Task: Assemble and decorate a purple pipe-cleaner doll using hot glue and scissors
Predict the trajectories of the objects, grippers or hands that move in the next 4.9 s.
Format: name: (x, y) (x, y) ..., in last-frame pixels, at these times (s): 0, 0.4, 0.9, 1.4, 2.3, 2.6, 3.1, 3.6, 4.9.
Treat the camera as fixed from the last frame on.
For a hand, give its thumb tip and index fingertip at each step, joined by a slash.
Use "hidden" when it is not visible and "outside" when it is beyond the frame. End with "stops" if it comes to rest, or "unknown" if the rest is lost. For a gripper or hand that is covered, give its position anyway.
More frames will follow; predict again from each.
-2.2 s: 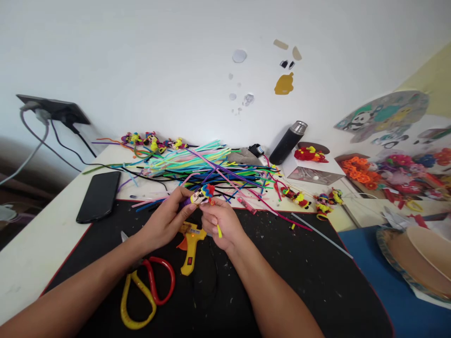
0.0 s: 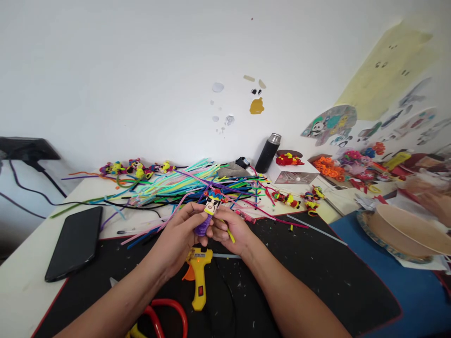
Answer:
purple pipe-cleaner doll: (209, 212) (207, 212) (208, 211) (205, 213) (205, 213) (205, 212) (204, 213) (201, 215) (194, 214)
yellow pipe cleaner: (230, 234) (228, 236) (227, 236) (225, 239) (225, 240) (226, 239) (224, 240) (227, 244) (203, 217)
left hand: (214, 214)/(207, 213) (213, 214)/(207, 214) (214, 212)/(208, 212) (212, 213)/(203, 213) (213, 213)/(205, 215) (211, 214)/(205, 214) (209, 217)/(204, 215) (206, 217)/(202, 216) (199, 211)/(196, 215)
right hand: (212, 212)/(212, 218) (210, 213)/(212, 218) (209, 211)/(213, 214) (205, 214)/(208, 216) (206, 214)/(208, 219) (206, 212)/(210, 214) (205, 214)/(208, 216) (204, 216)/(206, 218) (200, 220)/(199, 217)

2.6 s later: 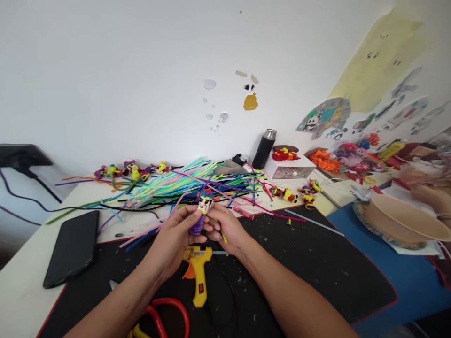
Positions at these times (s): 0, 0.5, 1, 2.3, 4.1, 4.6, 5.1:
purple pipe-cleaner doll: (202, 210) (201, 212) (198, 214) (192, 213) (200, 210) stops
yellow pipe cleaner: (224, 237) (223, 237) (225, 241) (201, 216) (205, 212) (225, 241) (222, 226)
left hand: (208, 213)/(202, 213) (206, 215)/(201, 214) (203, 216)/(200, 215) (196, 210)/(193, 214) (207, 213)/(196, 214) (209, 214)/(199, 213) (203, 213)/(198, 213)
right hand: (203, 211)/(207, 212) (202, 213)/(206, 215) (201, 214)/(204, 217) (198, 219)/(197, 216) (201, 211)/(203, 219) (206, 211)/(206, 217) (205, 212)/(207, 219)

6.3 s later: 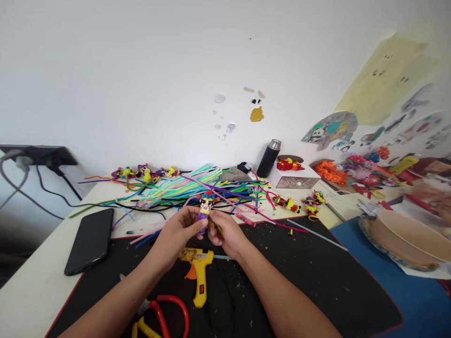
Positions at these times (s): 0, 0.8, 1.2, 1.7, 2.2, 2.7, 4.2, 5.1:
purple pipe-cleaner doll: (204, 214) (208, 214) (207, 214) (206, 217) (203, 212) (199, 210) (150, 180) (139, 175)
yellow pipe cleaner: (218, 228) hidden hidden hidden hidden (204, 216) (178, 178) (166, 176)
left hand: (211, 219)/(205, 217) (210, 215)/(205, 216) (210, 216)/(205, 216) (209, 215)/(203, 218) (205, 210)/(202, 215) (204, 216)/(198, 209) (159, 185)/(151, 186) (146, 181)/(142, 182)
right hand: (208, 211)/(209, 222) (205, 218)/(208, 231) (205, 219)/(207, 231) (204, 222)/(207, 232) (205, 214)/(205, 223) (204, 214)/(202, 223) outside/(147, 314) outside/(145, 314)

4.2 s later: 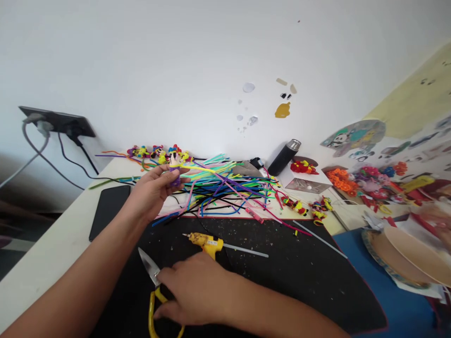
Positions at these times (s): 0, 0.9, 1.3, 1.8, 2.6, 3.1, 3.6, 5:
purple pipe-cleaner doll: (174, 166) (166, 160) (168, 162) (172, 172) (193, 180) (176, 165) (179, 172) (195, 186)
red and yellow scissors: (159, 285) (160, 284) (158, 278) (198, 231) (208, 232) (206, 237) (202, 236) (208, 228)
yellow pipe cleaner: (200, 168) (190, 165) (193, 166) (194, 173) (217, 189) (203, 176) (208, 175) (222, 192)
left hand: (182, 172)/(173, 172) (173, 167)/(167, 168) (174, 168)/(170, 167) (180, 175)/(174, 175) (199, 185)/(194, 184) (182, 174)/(175, 172) (187, 178)/(179, 176) (205, 197)/(194, 189)
right hand: (151, 319)/(163, 286) (156, 312)/(161, 285) (150, 286)/(167, 275) (205, 230)/(203, 233) (219, 230)/(194, 231) (220, 238)/(187, 234) (199, 238)/(185, 235) (203, 223)/(194, 231)

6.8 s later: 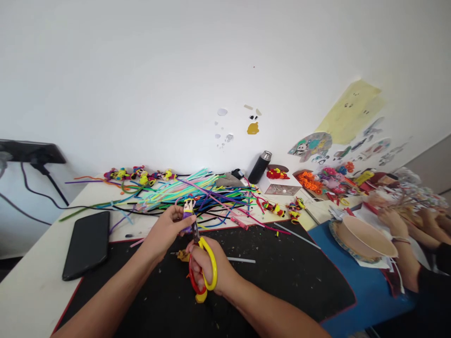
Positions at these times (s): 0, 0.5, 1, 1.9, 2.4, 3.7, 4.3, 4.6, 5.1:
purple pipe-cleaner doll: (188, 213) (189, 214) (175, 200) (173, 196) (188, 204) (202, 215) stops
red and yellow scissors: (198, 244) (198, 245) (195, 247) (145, 311) stops
left hand: (200, 216)/(188, 214) (200, 217)/(187, 217) (182, 204)/(176, 204) (175, 201)/(170, 200) (194, 213)/(187, 207) (208, 221)/(201, 220) stops
right hand: (186, 246)/(187, 249) (186, 249)/(187, 250) (189, 245)/(177, 258) (156, 282)/(152, 285) (199, 209)/(197, 220) (207, 212)/(206, 225) stops

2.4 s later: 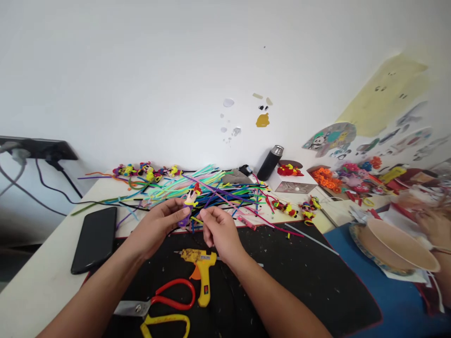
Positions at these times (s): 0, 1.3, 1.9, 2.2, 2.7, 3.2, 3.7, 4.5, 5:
purple pipe-cleaner doll: (190, 204) (205, 215) (206, 215) stops
left hand: (195, 213)/(189, 207) (211, 223)/(205, 220) stops
right hand: (201, 209)/(200, 221) (210, 212)/(209, 226) (213, 215)/(210, 225) (212, 215)/(210, 225) (213, 216)/(211, 228) (215, 211)/(213, 223) (213, 213)/(212, 223) stops

